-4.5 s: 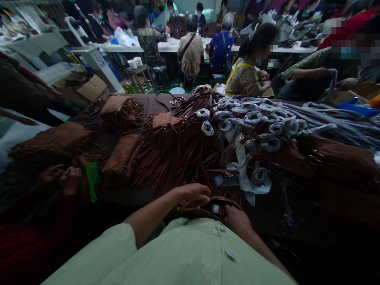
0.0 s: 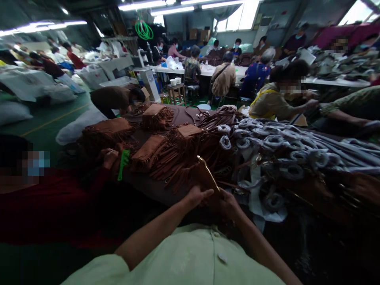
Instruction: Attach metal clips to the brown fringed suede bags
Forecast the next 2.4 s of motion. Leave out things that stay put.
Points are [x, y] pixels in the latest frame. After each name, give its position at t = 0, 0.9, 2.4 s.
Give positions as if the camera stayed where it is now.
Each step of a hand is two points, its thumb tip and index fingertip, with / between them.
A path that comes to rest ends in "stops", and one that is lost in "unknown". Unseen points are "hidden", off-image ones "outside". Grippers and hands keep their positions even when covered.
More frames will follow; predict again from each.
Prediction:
brown fringed suede bag: [207, 187] [216, 211] [212, 210]
left hand: [214, 190]/[211, 193] [220, 199]/[225, 205] [184, 186]/[183, 192]
right hand: [215, 200]/[210, 191] [242, 221]/[235, 210] [245, 227]/[235, 216]

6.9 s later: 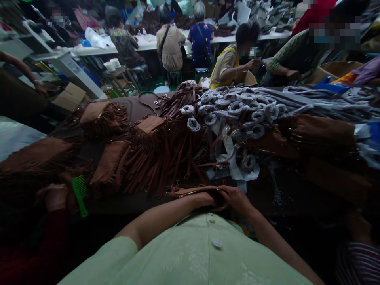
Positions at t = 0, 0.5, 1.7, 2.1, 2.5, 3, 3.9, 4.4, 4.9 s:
brown fringed suede bag: [199, 197] [201, 196] [212, 195] [212, 195] [211, 196] [212, 197] [205, 198] stops
right hand: [221, 192]/[217, 190] [223, 191]/[218, 190] [278, 179]/[276, 178] [282, 176]/[280, 177] [287, 172]/[286, 171] [261, 179]/[260, 180] [231, 203]/[231, 208] [228, 202]/[228, 207] [224, 196]/[223, 196]

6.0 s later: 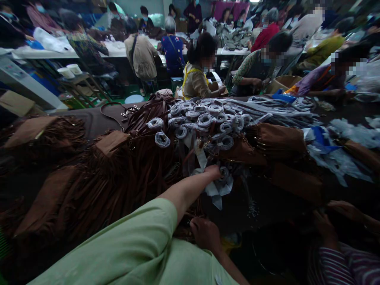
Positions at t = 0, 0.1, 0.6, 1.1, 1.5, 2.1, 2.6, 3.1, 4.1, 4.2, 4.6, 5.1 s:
brown fringed suede bag: [187, 225] [188, 224] [171, 227] [169, 229] [167, 233] [167, 235] [167, 236] [176, 230] [175, 234] [174, 235] stops
coiled strap wrapped in white paper: [223, 173] [225, 173] [167, 208] [172, 207] [163, 201] [162, 200] [161, 208] [163, 206] [159, 210] stops
left hand: [224, 175]/[221, 173] [226, 178]/[223, 174] [165, 206]/[171, 201] [182, 204]/[185, 201] [183, 210]/[188, 206] [182, 217]/[187, 214] [184, 215]/[184, 216] [186, 203]/[186, 204] [187, 213]/[187, 207] [187, 214]/[187, 206] [187, 216]/[187, 209] [190, 224]/[187, 215]
right hand: [194, 223]/[193, 227] [195, 222]/[194, 226] [194, 221]/[192, 224] [192, 220]/[192, 223] [189, 214]/[188, 218] [187, 214]/[186, 217] [186, 220]/[186, 221] [193, 203]/[197, 198] [190, 210]/[190, 212] [189, 211]/[190, 213] [188, 215]/[188, 217] [192, 225]/[191, 228]

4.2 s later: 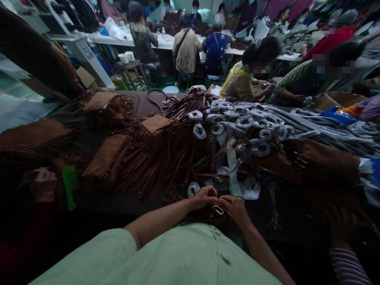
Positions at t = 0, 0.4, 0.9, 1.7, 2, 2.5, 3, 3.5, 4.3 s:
brown fringed suede bag: [203, 215] [203, 216] [202, 218] [195, 213] [196, 218] [195, 219] [191, 219] [197, 220] [205, 216]
coiled strap wrapped in white paper: [194, 189] [194, 189] [194, 189] [203, 192] [214, 201] [209, 209] [205, 215] hidden hidden
left hand: [219, 201]/[217, 195] [219, 202]/[217, 197] [218, 211]/[215, 203] [200, 191]/[201, 189] [211, 204]/[215, 193] [198, 203]/[199, 202] [194, 210]/[198, 204] [177, 221]/[184, 214] [184, 209]/[185, 210]
right hand: [219, 200]/[218, 202] [219, 203]/[217, 205] [219, 212]/[218, 215] [213, 203]/[216, 191] [214, 204]/[213, 202] [216, 211]/[213, 201] [212, 218]/[212, 215] [182, 216]/[187, 214] [238, 212]/[239, 211]

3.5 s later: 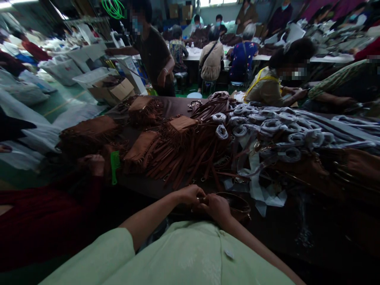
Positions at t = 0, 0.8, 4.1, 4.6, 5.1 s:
brown fringed suede bag: [217, 209] [225, 208] hidden hidden hidden
brown fringed suede bag: [182, 123] [182, 123] [183, 122] [204, 176] [220, 179]
left hand: [198, 206]/[205, 202] [205, 196]/[206, 198] [183, 126]/[184, 127] [210, 185]/[212, 180] [233, 194]/[233, 191]
right hand: [203, 202]/[207, 203] [259, 211]/[260, 211] [246, 181]/[240, 176] unknown

